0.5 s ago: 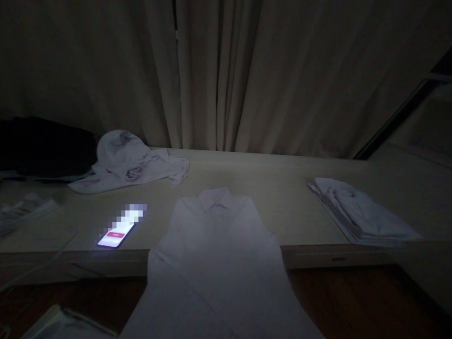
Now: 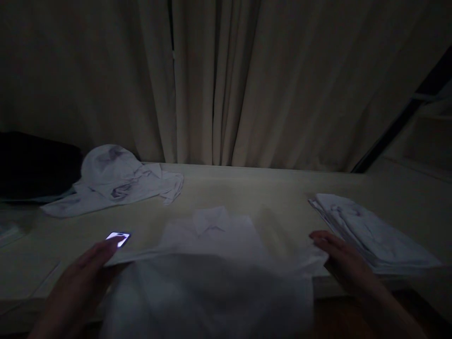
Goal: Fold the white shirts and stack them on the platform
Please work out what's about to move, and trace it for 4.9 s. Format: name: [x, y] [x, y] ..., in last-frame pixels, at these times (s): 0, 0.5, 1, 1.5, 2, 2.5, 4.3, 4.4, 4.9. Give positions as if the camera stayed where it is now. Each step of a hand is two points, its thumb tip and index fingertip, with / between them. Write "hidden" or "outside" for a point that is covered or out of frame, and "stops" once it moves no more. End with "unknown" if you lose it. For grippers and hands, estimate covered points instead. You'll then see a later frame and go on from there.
white collared shirt: [212, 278] [213, 258] [215, 263] [212, 262] [212, 249] [211, 260] [210, 259] [210, 261] [213, 270]
right hand: [316, 237]/[312, 238] [263, 224]/[261, 226] [238, 224]/[241, 214] [237, 228]/[237, 227] [236, 202]/[230, 204] [225, 208]/[226, 210] [284, 271]/[282, 272] [285, 274]/[281, 275] [299, 288]/[297, 278]

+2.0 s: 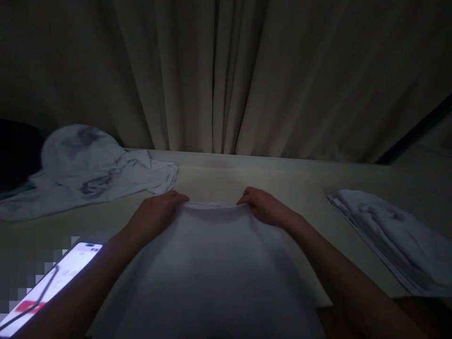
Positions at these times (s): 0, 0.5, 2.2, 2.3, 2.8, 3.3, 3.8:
white collared shirt: [212, 271] [211, 275] [210, 273] [210, 276] [214, 301] outside [218, 303]
left hand: [179, 207]/[188, 202] [185, 218]/[186, 213] unknown
right hand: [246, 206]/[237, 208] [229, 209]/[230, 210] [312, 302]/[305, 297] [314, 307]/[305, 302] outside/[330, 312] outside [289, 253]/[291, 252]

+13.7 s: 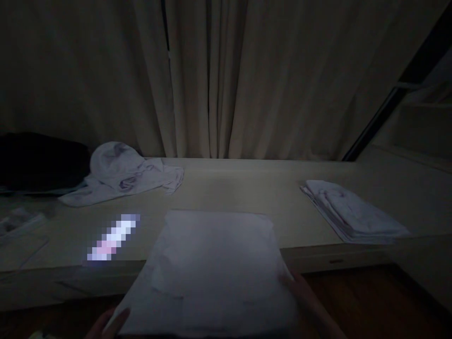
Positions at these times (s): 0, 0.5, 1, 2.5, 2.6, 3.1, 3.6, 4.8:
white collared shirt: [213, 268] [219, 272] [218, 262] [173, 263] [174, 264] [179, 265] [181, 261] [209, 226]
right hand: [282, 273]/[276, 268] [276, 275]/[272, 266] [276, 273]/[274, 262] [185, 308]/[182, 304] [192, 290]/[188, 292] [214, 212]/[211, 208] [220, 211]/[216, 212] [253, 218]/[252, 223]

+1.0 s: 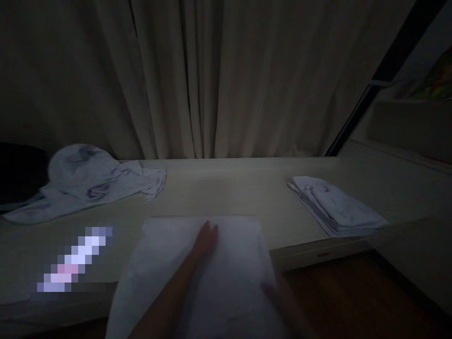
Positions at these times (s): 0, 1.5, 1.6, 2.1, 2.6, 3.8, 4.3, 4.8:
white collared shirt: [201, 275] [143, 287] [144, 288] [157, 283] [159, 278] [192, 234] [195, 238] [192, 241]
right hand: [264, 282]/[262, 267] outside/[152, 338] [165, 318]/[161, 321] [198, 218]/[195, 213] [205, 216]/[201, 217] [240, 221]/[240, 226] [246, 237]/[248, 246] [221, 273]/[218, 270]

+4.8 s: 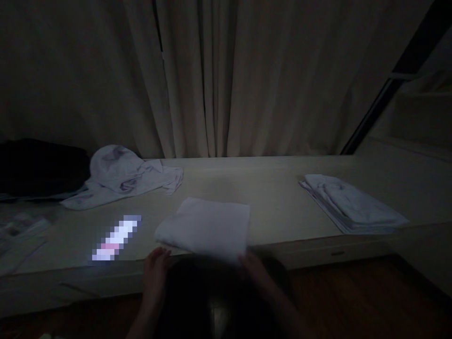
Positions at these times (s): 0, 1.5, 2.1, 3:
white collared shirt: [210, 228] [203, 243] [193, 248] [190, 257]
left hand: [175, 254]/[175, 251] [200, 298]/[184, 276] [158, 317]/[159, 315] [144, 325]/[149, 323]
right hand: [238, 255]/[234, 255] [233, 250]/[229, 256] [228, 265]/[226, 273] [231, 268]/[230, 271]

